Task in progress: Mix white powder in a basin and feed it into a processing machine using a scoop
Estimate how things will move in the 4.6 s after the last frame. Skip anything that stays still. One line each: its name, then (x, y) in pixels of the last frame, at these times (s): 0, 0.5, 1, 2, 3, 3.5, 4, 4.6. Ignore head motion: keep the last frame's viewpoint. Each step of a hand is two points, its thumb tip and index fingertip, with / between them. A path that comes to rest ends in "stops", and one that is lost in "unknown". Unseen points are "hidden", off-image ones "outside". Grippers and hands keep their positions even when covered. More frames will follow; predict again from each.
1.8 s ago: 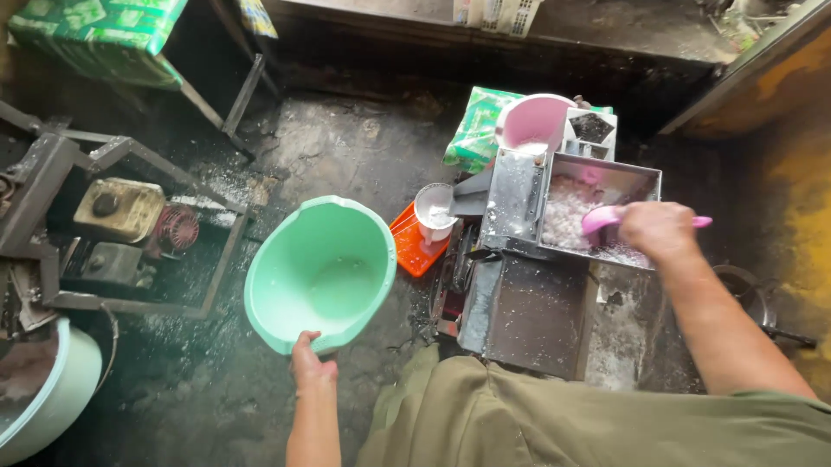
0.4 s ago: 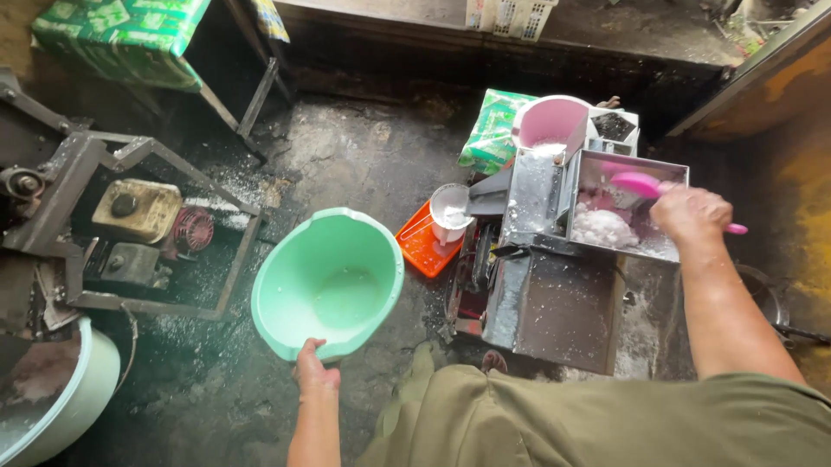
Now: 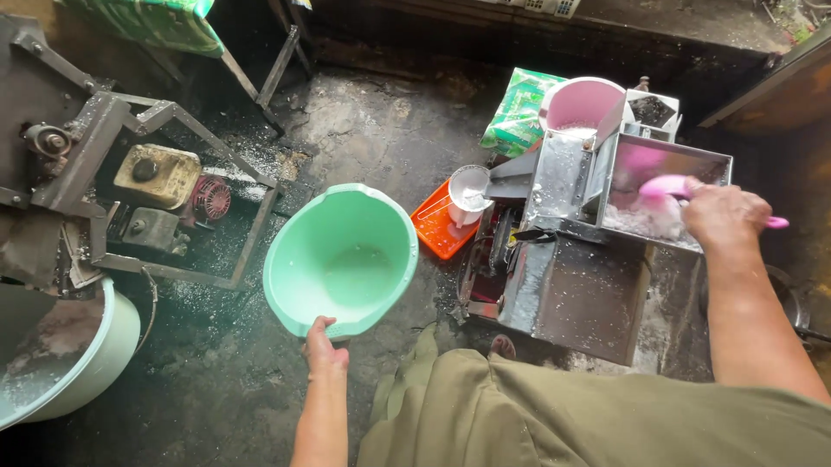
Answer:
mint green plastic basin: (340, 262) (317, 278) (329, 270) (298, 304) (326, 289) (364, 271) (402, 284) (373, 306)
pink plastic scoop: (699, 197) (674, 230) (599, 299) (594, 294) (587, 295) (693, 213) (661, 213) (695, 205)
left hand: (334, 321)/(314, 331) (311, 332)/(296, 340) (319, 321)/(303, 325) (296, 354)/(287, 358) (319, 337)/(300, 346) (358, 332)/(341, 326) (398, 346)/(376, 341) (376, 364)/(349, 377)
right hand: (706, 196)/(685, 182) (686, 255)/(677, 233) (578, 293)/(562, 304) (569, 291)/(561, 307) (563, 293)/(554, 312) (707, 235)/(694, 210) (677, 215)/(654, 211) (701, 202)/(697, 210)

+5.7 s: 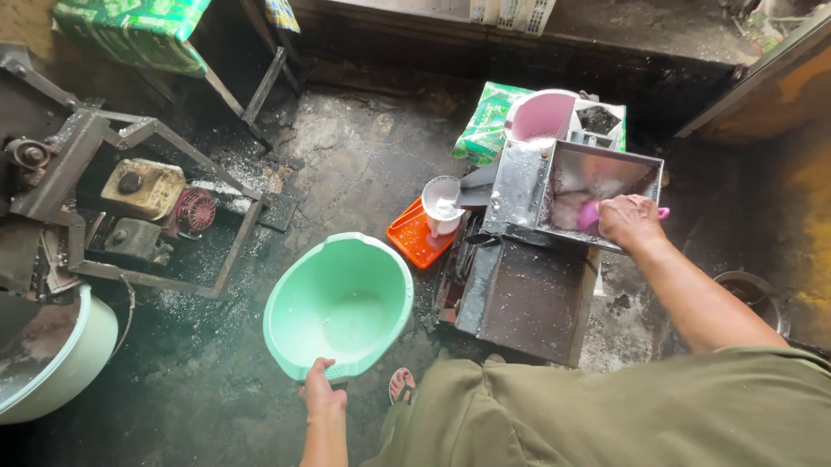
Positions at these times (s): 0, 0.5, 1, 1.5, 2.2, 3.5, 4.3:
mint green plastic basin: (339, 306) (350, 297) (349, 300) (335, 321) (347, 315) (353, 320) (364, 315)
pink plastic scoop: (606, 215) (608, 208) (618, 212) (638, 201) (600, 212) (623, 206) (596, 212)
left hand: (332, 363)/(311, 380) (341, 354)/(313, 373) (341, 355)/(308, 379) (333, 378)/(306, 404) (339, 371)/(312, 392) (343, 382)/(317, 384) (355, 370)/(319, 398)
right hand: (614, 214)/(607, 224) (612, 206)/(604, 205) (613, 207)/(622, 212) (625, 211)/(641, 209) (608, 211)/(605, 216) (618, 204)/(627, 220) (606, 200)/(603, 208)

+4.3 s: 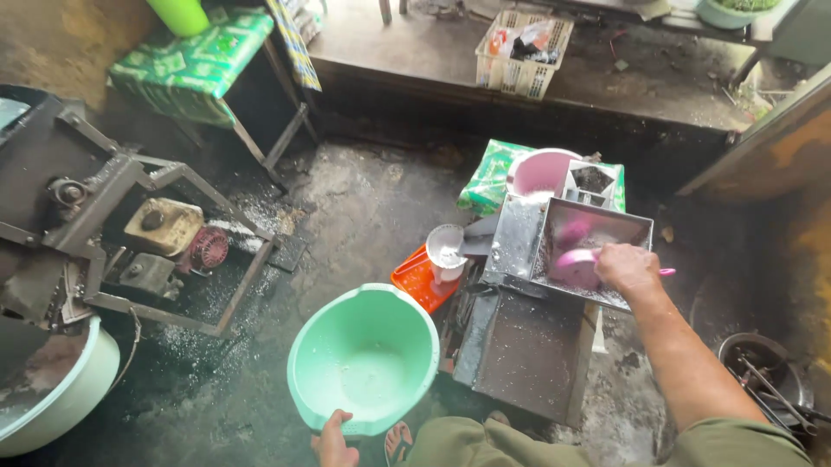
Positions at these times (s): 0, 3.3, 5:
pink plastic scoop: (593, 266) (513, 357) (616, 269)
right hand: (602, 255)/(600, 262) (517, 366)/(538, 332) (617, 298)/(624, 275)

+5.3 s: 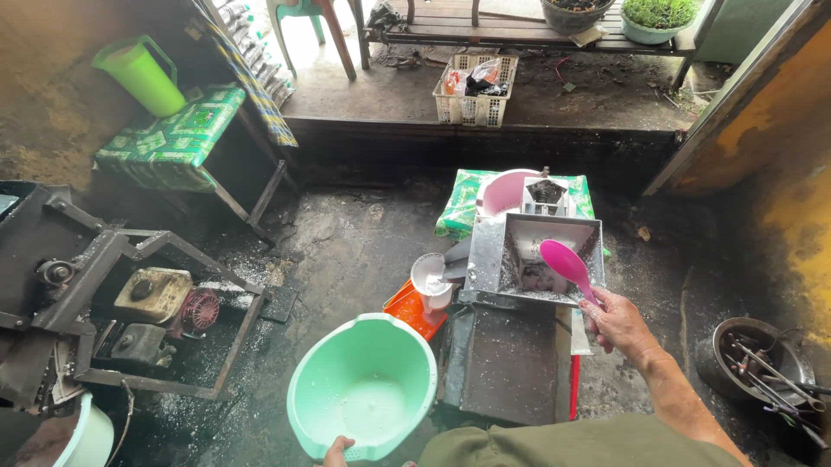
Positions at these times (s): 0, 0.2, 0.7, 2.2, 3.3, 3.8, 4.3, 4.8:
mint green plastic basin: hidden hidden (367, 380) (322, 431) (203, 419) (222, 311) (249, 260) (245, 200)
pink plastic scoop: (576, 275) (575, 278) (572, 277) (549, 268) (482, 384) (488, 388) (496, 353) (393, 315)
right hand: (582, 301)/(581, 289) (583, 306)/(579, 290) (586, 303)/(581, 289) (557, 271)/(549, 246) (492, 400)/(507, 366) (494, 408)/(508, 373) (487, 373)/(510, 360) (375, 332)/(378, 332)

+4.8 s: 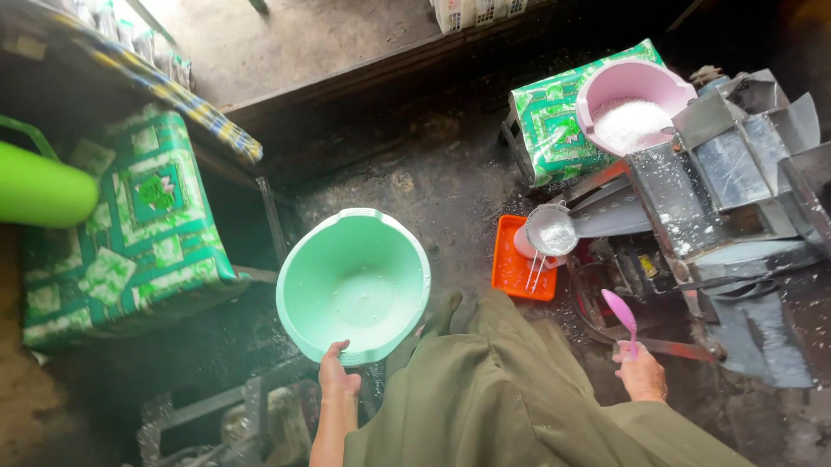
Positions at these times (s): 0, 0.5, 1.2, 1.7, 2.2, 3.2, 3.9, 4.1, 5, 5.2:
mint green plastic basin: (353, 287) (367, 243) (415, 193) (379, 138) (354, 103) (397, 115) (427, 159) (440, 162) (459, 209) (461, 205)
pink plastic scoop: (627, 320) (597, 371) (571, 257) (563, 299) (507, 262) (555, 250) (574, 258) (556, 221) (471, 203) (476, 198)
left hand: (351, 344)/(344, 345) (344, 281)/(340, 289) (381, 228)/(363, 232) (350, 167)/(332, 171) (328, 130)/(312, 129) (363, 135)/(345, 142) (391, 180)/(382, 179) (400, 177)/(391, 181) (420, 209)/(412, 208) (427, 208)/(421, 206)
right hand: (628, 351)/(619, 345) (599, 400)/(591, 409) (574, 285)/(572, 278) (552, 321)/(556, 321) (496, 285)/(501, 284) (548, 273)/(554, 270) (568, 275)/(560, 277) (546, 235)/(542, 235) (526, 275)/(549, 276) (526, 275)/(538, 269)

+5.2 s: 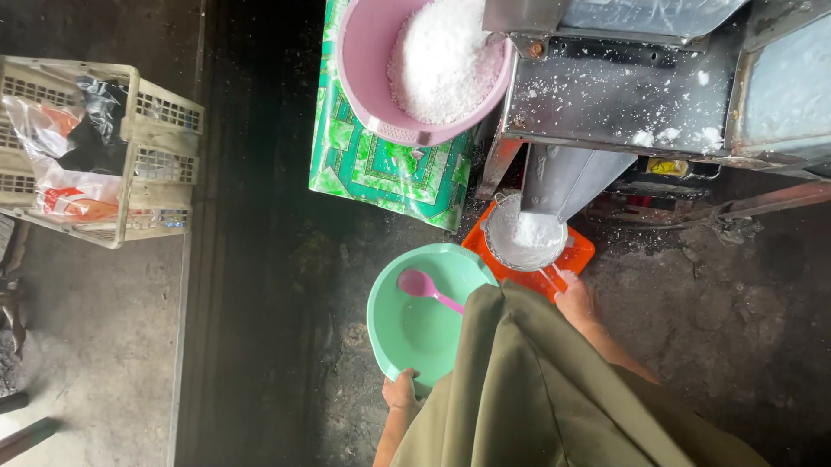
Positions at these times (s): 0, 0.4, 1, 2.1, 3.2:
mint green plastic basin: (428, 314) (435, 301) (448, 302) (449, 302) (450, 295)
pink plastic scoop: (428, 289) (432, 275) (445, 279) (444, 277) (437, 300)
small mesh strainer: (526, 233) (523, 235) (531, 237) (548, 225) (456, 289)
translucent plastic measuring jug: (517, 239) (517, 239) (517, 239) (517, 239) (547, 248)
left hand: (414, 374)/(406, 370) (415, 355)/(405, 349) (423, 355)/(406, 350) (426, 355)/(410, 351) (419, 341)/(405, 329)
right hand: (566, 293)/(563, 265) (583, 286)/(572, 262) (574, 294)/(571, 273) (586, 267)/(589, 249) (574, 272)/(584, 281)

